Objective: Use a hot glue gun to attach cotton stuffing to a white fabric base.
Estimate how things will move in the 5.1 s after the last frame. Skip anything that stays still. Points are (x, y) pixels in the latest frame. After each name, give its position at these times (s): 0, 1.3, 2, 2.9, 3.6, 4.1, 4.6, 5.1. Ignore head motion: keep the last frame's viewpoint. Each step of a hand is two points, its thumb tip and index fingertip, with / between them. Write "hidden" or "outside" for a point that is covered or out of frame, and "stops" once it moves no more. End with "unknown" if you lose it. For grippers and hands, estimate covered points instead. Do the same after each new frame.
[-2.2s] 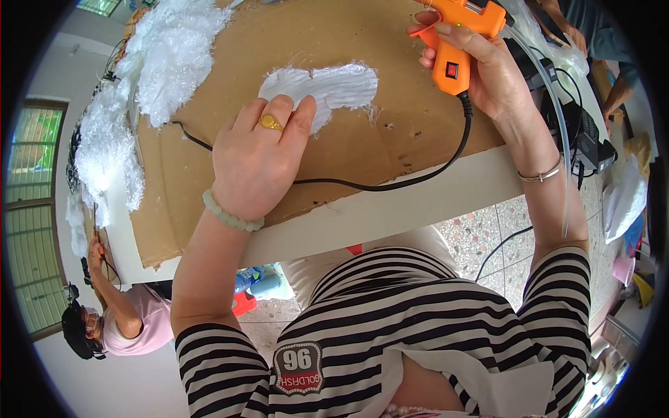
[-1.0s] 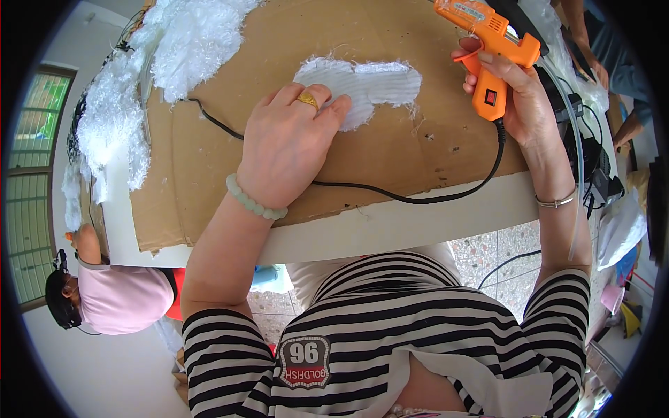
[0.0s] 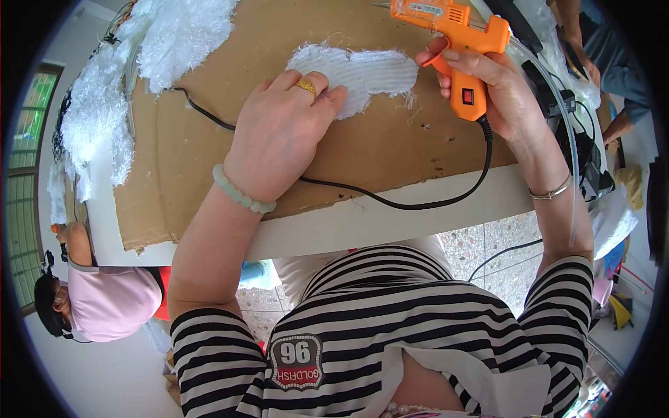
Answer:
orange hot glue gun: (462, 38) (425, 29) (478, 50) (449, 60) (450, 56) (486, 61) (486, 64) (441, 51)
left hand: (310, 111)/(337, 92) (323, 112)/(339, 94) (338, 127)/(336, 108) (339, 126)/(335, 110) (330, 126)/(336, 109) (336, 124)/(335, 110) stops
right hand: (452, 49)/(431, 40) (421, 47)/(395, 36) (469, 81)/(454, 54) (444, 89)/(436, 74) (442, 83)/(440, 69) (480, 86)/(474, 76) (476, 90)/(473, 80) (434, 83)/(433, 68)

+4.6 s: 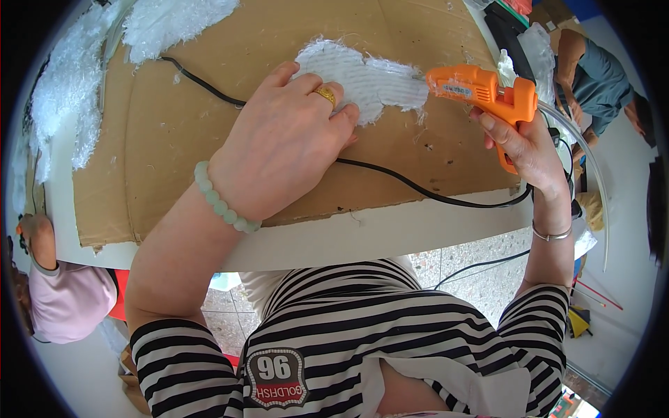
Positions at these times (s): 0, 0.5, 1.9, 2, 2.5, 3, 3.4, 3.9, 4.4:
orange hot glue gun: (493, 96) (457, 77) (448, 67) (449, 67) (436, 58) (412, 44) (426, 49) (426, 49) (424, 43)
left hand: (345, 132)/(339, 118) (343, 133)/(341, 116) (332, 141)/(344, 116) (333, 140)/(343, 115) (342, 137)/(342, 118) (344, 136)/(338, 119) (343, 134)/(338, 117) (346, 135)/(342, 118) (332, 138)/(342, 116)
right hand: (481, 119)/(475, 108) (446, 106)/(443, 90) (440, 95)/(434, 81) (439, 94)/(434, 80) (428, 85)/(429, 77) (404, 68)/(414, 70) (415, 76)/(423, 72) (420, 77)/(420, 69) (419, 71)/(416, 63)

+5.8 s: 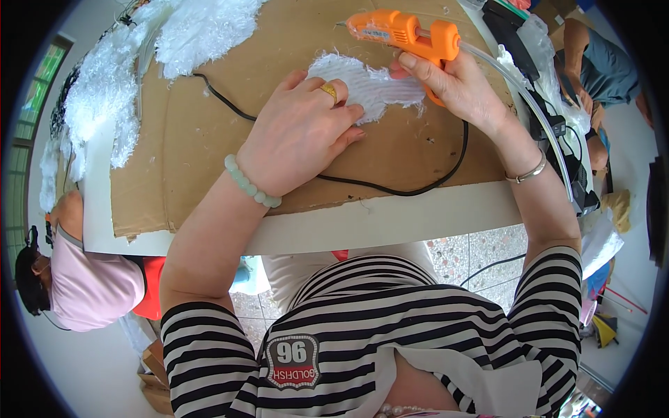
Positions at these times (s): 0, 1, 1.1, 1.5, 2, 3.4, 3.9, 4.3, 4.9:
orange hot glue gun: (413, 40) (429, 28) (407, 29) (383, 14) (359, 31) (352, 19) (355, 32) (382, 14) (404, 59)
right hand: (403, 60)/(399, 59) (415, 49)/(408, 33) (397, 50)/(393, 38) (371, 37)/(373, 31) (349, 54)/(356, 50) (342, 44)/(345, 38) (351, 55)/(354, 51) (377, 42)/(373, 34) (400, 84)/(404, 76)

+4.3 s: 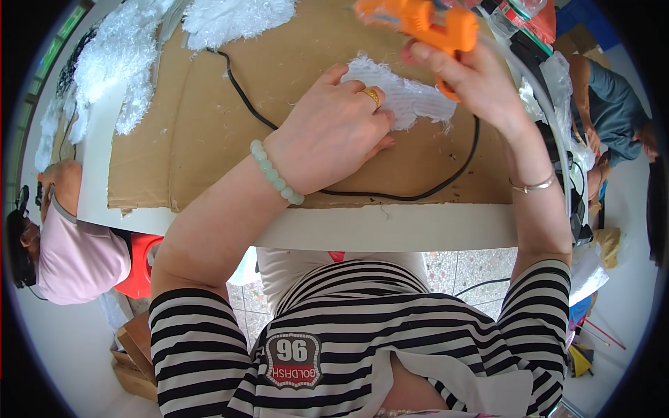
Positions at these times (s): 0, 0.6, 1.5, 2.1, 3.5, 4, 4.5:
orange hot glue gun: (429, 27) (441, 75) (433, 73) (438, 72) (433, 80) (446, 69) (437, 57)
left hand: (384, 138)/(379, 123) (376, 148)/(378, 129) (376, 142)/(360, 138) (377, 145)/(360, 138) (377, 146)/(361, 139) (378, 143)/(360, 137) (381, 143)/(367, 134)
right hand: (421, 53)/(415, 44) (434, 98)/(436, 91) (424, 99)/(427, 90) (428, 93)/(433, 88) (425, 106)/(424, 99) (442, 85)/(431, 89) (433, 59)/(406, 63)

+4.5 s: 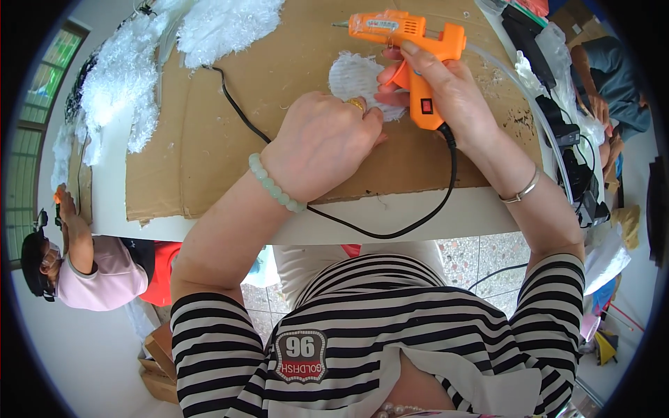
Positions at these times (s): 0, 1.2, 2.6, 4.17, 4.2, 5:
orange hot glue gun: (416, 44) (441, 50) (438, 54) (420, 80) (420, 80) (445, 98)
left hand: (373, 136)/(359, 129) (340, 66)/(341, 65) (326, 64)/(334, 61) (345, 68)/(348, 62) stops
right hand: (411, 46)/(389, 54) (436, 48)/(412, 55) (433, 51)/(409, 60) (409, 102)/(407, 100) (409, 102)/(407, 100) (437, 123)/(435, 114)

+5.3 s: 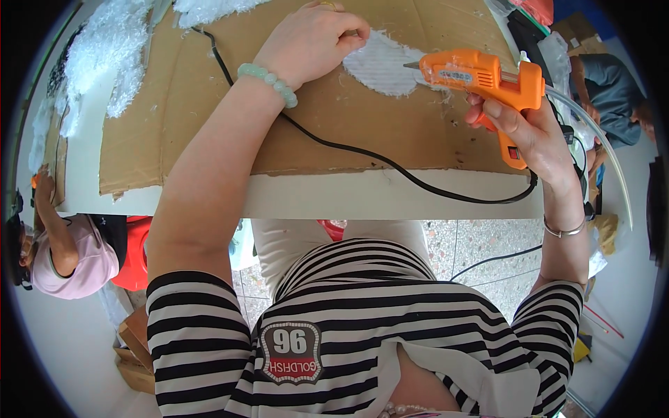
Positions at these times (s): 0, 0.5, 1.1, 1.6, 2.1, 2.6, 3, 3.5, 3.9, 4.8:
orange hot glue gun: (495, 83) (493, 89) (486, 92) (475, 92) (458, 79) (441, 62) (473, 58) (494, 41) (478, 42) (476, 44)
left hand: (357, 39)/(356, 37) (359, 33)/(360, 30) (355, 42)/(364, 45) (355, 43)/(360, 47) (359, 43)/(365, 46) (353, 36)/(369, 42) (325, 10)/(330, 8) (314, 60)/(310, 54) (326, 66)/(318, 61) (315, 55)/(324, 47)
right hand: (489, 102)/(474, 88) (483, 111)/(477, 101) (473, 115)/(472, 102) (465, 117)/(462, 104) (452, 105)/(447, 87) (435, 89)/(435, 82) (464, 77)/(455, 76) (491, 42)/(469, 52) (475, 42)/(451, 50) (471, 39)/(446, 47)

